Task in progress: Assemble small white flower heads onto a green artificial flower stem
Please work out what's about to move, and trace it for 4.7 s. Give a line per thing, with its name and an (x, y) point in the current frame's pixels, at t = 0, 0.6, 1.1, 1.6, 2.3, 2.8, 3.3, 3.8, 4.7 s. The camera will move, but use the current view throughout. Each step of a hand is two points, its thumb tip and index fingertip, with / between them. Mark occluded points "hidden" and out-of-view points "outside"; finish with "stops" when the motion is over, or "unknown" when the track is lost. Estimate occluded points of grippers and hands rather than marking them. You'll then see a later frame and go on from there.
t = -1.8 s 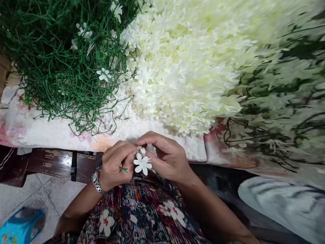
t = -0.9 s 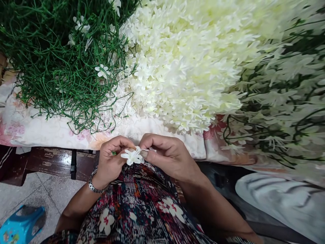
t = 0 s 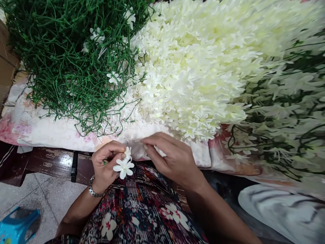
green stem with white flowers: (122, 165) (114, 158) (123, 166) (127, 166) (144, 168) (153, 158) (154, 162) (151, 160) (147, 159)
small white plastic stamen: (144, 144) (146, 151) (139, 157) (143, 155) hidden hidden hidden hidden hidden
left hand: (124, 155)/(126, 152) (125, 154)/(124, 151) (131, 157)/(133, 154) (131, 156)/(134, 155) (144, 162)/(151, 143) (149, 160)/(155, 158) (146, 154)/(152, 153) (147, 151)/(152, 153) (146, 151)/(151, 156)
right hand: (147, 149)/(139, 144) (147, 152)/(147, 151) (139, 160)/(137, 156) (138, 168)/(135, 145) (158, 173)/(153, 175) (162, 155)/(161, 156) (158, 157)/(158, 157) (155, 154)/(155, 153) (150, 153)/(149, 152)

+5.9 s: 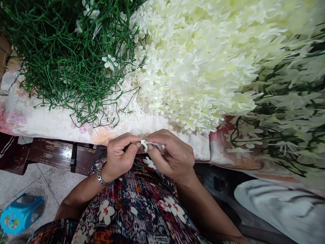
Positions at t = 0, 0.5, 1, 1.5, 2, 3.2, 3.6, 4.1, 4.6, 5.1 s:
green stem with white flowers: (144, 151) (144, 151) (145, 151) (145, 151) (143, 155) (142, 150) (143, 148) (145, 149) (146, 146) (143, 142)
right hand: (149, 148)/(147, 143) (149, 151)/(146, 142) (148, 147)/(147, 145) (149, 149)/(146, 149) (150, 148)/(147, 147) (146, 145)/(143, 146) (153, 142)/(152, 143) (153, 145)/(152, 144) (152, 143)/(150, 142) (145, 145)/(146, 145)

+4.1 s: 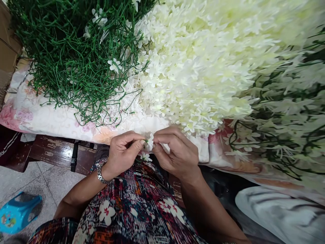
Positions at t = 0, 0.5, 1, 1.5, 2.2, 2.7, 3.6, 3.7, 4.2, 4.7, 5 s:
green stem with white flowers: (146, 147) (147, 144) (144, 141) (144, 141) (146, 144) (148, 145) (146, 147) (145, 150) (147, 146) (146, 145) (140, 153)
left hand: (145, 142)/(150, 143) (146, 140)/(152, 141) (142, 141)/(147, 139) (141, 140)/(147, 137) (142, 142)/(149, 142) (144, 143)/(149, 145) (143, 140)/(147, 144) (142, 140)/(146, 142) (142, 142)/(148, 139) (143, 140)/(148, 140) (140, 137)/(142, 140)
right hand: (154, 145)/(153, 143) (152, 142)/(152, 141) (146, 144)/(148, 144) (145, 144)/(146, 143) (150, 145)/(149, 143) (153, 145)/(150, 144) (153, 144)/(150, 142) (152, 144)/(149, 141) (151, 142)/(150, 142) (151, 140)/(149, 140) (160, 141)/(159, 134)

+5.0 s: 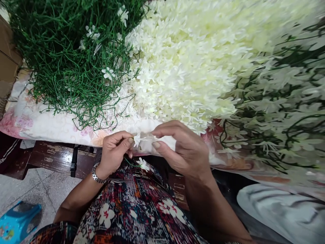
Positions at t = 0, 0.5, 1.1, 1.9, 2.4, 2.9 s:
green stem with white flowers: (135, 155) (128, 161) (142, 156) (152, 142) hidden hidden
left hand: (134, 139)/(137, 142) (134, 143)/(136, 146) (144, 140)/(141, 148) (151, 133)/(145, 145) (150, 125)/(160, 113) (134, 129)/(140, 120)
right hand: (153, 142)/(151, 135) (149, 145)/(145, 135) (153, 143)/(149, 134) (163, 134)/(157, 134) unknown

